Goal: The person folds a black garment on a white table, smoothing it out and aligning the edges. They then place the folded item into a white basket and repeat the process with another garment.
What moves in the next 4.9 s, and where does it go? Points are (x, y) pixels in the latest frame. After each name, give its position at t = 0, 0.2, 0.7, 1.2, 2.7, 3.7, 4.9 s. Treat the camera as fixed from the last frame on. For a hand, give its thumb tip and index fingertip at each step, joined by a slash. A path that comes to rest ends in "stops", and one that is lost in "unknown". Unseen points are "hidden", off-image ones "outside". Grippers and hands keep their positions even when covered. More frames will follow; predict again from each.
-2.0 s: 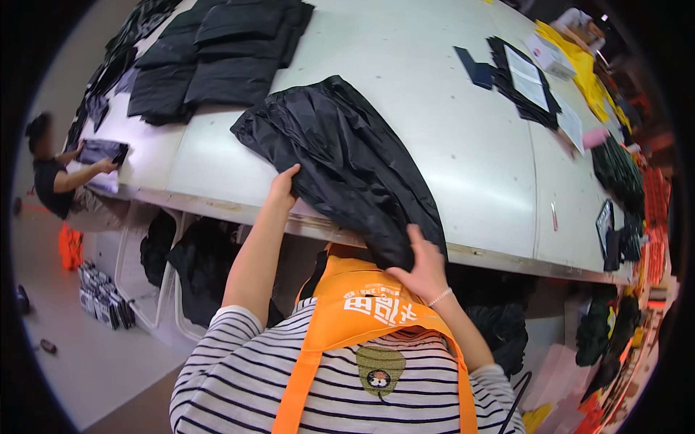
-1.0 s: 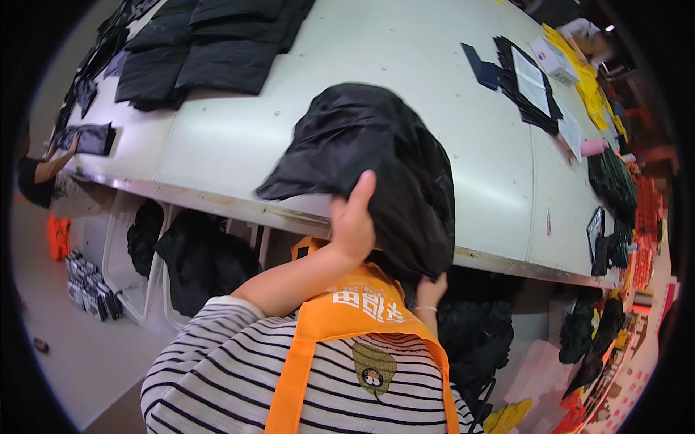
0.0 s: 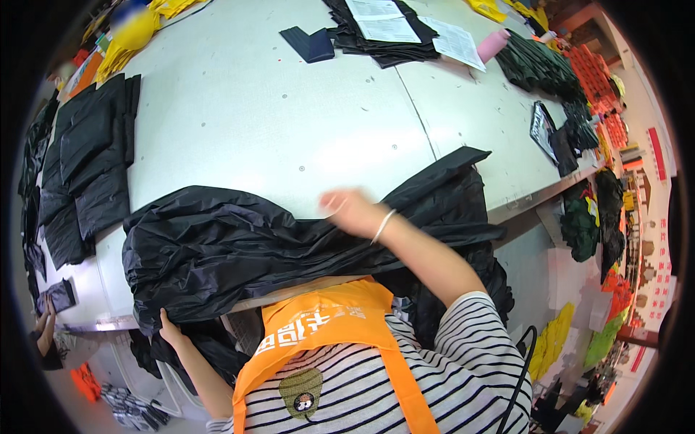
black nylon trousers: (288, 244) (296, 248) (254, 258) (207, 256) stops
small thread snips: hidden hidden (452, 91) (192, 212) (216, 201) (209, 203) (189, 211)
left hand: (160, 307)/(166, 313) (168, 325)/(167, 327) (209, 247)/(184, 242) (137, 231)/(126, 230) (190, 207)/(189, 203) (184, 215)/(183, 213) (168, 299)/(166, 298)
right hand: (324, 211)/(323, 204) (455, 128)/(460, 133) (446, 92)/(448, 95) (193, 220)/(192, 204) (204, 205)/(210, 204) (196, 206)/(202, 200) (176, 225)/(182, 212)

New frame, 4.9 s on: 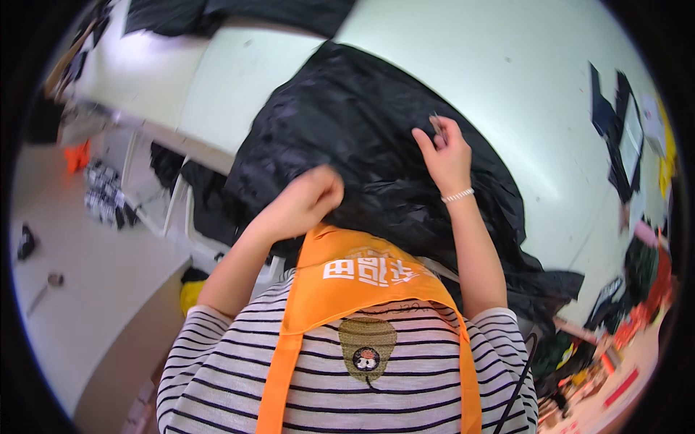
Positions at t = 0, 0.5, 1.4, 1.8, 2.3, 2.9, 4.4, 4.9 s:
black nylon trousers: (396, 179) (406, 171) (450, 177) (423, 190) (408, 223) (426, 212) (412, 170) (408, 169)
small thread snips: (438, 127) (364, 206) (398, 175) (422, 162) (392, 200) (365, 218) (399, 200) hidden
left hand: (334, 200)/(333, 198) (302, 208)/(310, 203) (324, 190)/(340, 188) (311, 187)/(327, 185) (303, 219)/(320, 215) (334, 220)/(336, 212) (315, 206)/(295, 182) (308, 76)/(286, 70)
right hand: (419, 130)/(435, 123) (351, 212)/(346, 204) (389, 181)/(380, 185) (408, 167)/(401, 167) (375, 215)/(383, 209) (359, 223)/(365, 216) (391, 206)/(395, 193) (397, 196)/(395, 193)

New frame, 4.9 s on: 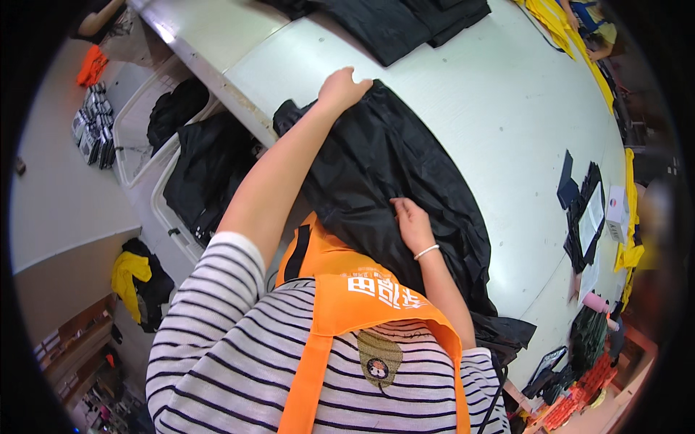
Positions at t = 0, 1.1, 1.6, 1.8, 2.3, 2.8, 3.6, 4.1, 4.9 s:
black nylon trousers: (407, 190) (407, 169) (406, 168) (408, 169) (409, 171) (407, 175) (411, 180) stops
small thread snips: hidden (446, 114) (454, 99) (453, 101) (449, 116) (444, 115) (451, 112) (446, 125) (438, 121)
left hand: (369, 83)/(350, 73) (394, 96)/(402, 101) (403, 106)/(407, 110) (405, 105)/(409, 108) (408, 101)/(413, 104) (411, 107)/(412, 111) (413, 116)/(415, 118) (418, 119)/(418, 124) (417, 108)/(420, 118)
right hand: (397, 203)/(393, 203) (421, 112)/(416, 114) (432, 94)/(432, 99) (434, 95)/(435, 103) (426, 112)/(430, 114) (438, 113)/(443, 117) (448, 116)/(447, 118) (430, 124)/(434, 125) (442, 125)/(442, 120)

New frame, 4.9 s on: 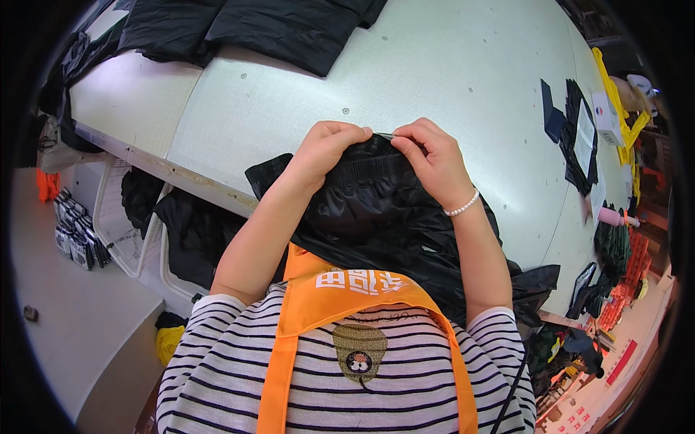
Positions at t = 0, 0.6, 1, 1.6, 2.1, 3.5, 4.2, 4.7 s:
black nylon trousers: (391, 222) (390, 226) (390, 228) (394, 230) (398, 229) (403, 218) (388, 219) (385, 244)
small thread snips: (393, 138) (419, 167) (405, 148) (408, 155) (416, 154) (474, 131) (539, 232) (551, 259)
left hand: (363, 132)/(371, 142) (366, 130)/(377, 127) (368, 134)/(369, 111) (365, 137)/(369, 117) (367, 127)/(374, 113) (354, 128)/(356, 106) (266, 150)/(246, 128) (227, 214)/(193, 213)
right hand: (398, 143)/(397, 134) (395, 167)/(400, 170) (385, 155)/(386, 159) (385, 154)/(390, 152) (414, 159)/(419, 155) (471, 122)/(474, 119) (518, 258)/(518, 254) (548, 263)/(550, 262)

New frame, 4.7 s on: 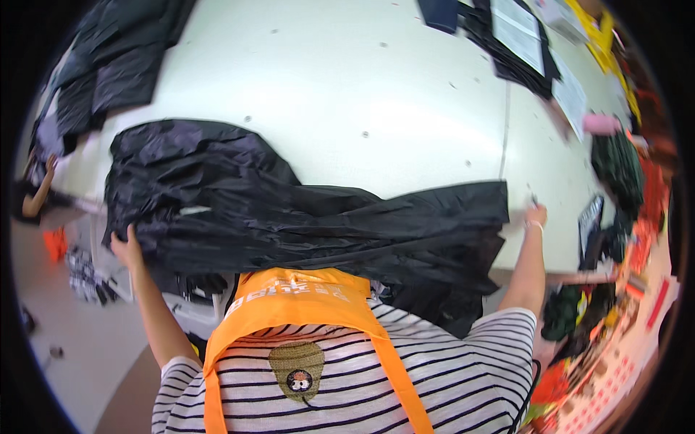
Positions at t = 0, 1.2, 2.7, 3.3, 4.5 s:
black nylon trousers: (293, 222) (215, 168) (214, 161) (147, 161) (176, 154)
small thread snips: (534, 202) hidden hidden hidden (535, 222)
left hand: (130, 223)/(115, 228) (139, 221)/(144, 213) (136, 152)/(127, 122) (64, 187)/(56, 187) (119, 225)/(125, 226)
right hand: (531, 207)/(534, 205) (481, 231)/(483, 186) (424, 209)/(441, 150) (530, 193)/(552, 176) (225, 118)/(234, 95)

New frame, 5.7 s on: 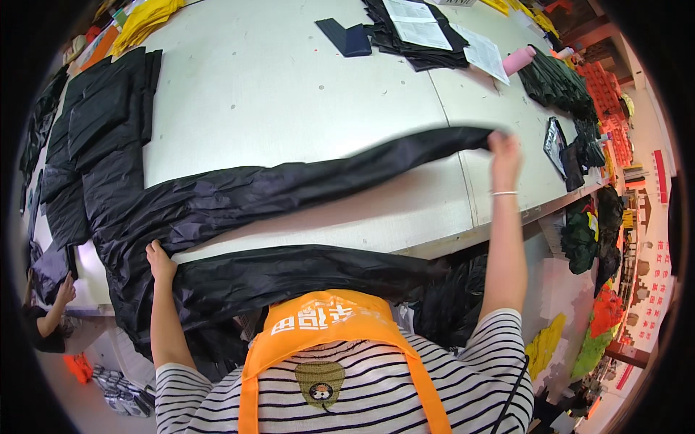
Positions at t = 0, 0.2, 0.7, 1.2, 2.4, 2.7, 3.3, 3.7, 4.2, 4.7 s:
black nylon trousers: (250, 212) (256, 211) (259, 217) (234, 205) (288, 211) (290, 214) (291, 209) (306, 193) (302, 161) (329, 151)
left hand: (165, 261)/(158, 241) (167, 261)/(157, 240) (165, 266)/(151, 237) (161, 268)/(136, 253) (136, 331)/(139, 321) (129, 325)/(132, 322) (121, 312)/(138, 329) (59, 268)/(64, 258) (189, 276)/(161, 264) (156, 263)/(145, 252)
right hand: (504, 133)/(502, 134) (494, 148)/(496, 147) (502, 138)/(507, 150) (506, 131)/(509, 143) (460, 204)/(470, 204) (496, 198)/(491, 197) (521, 176)/(517, 169) (511, 86)/(505, 88) (455, 123)/(456, 123) (475, 105)/(478, 118)

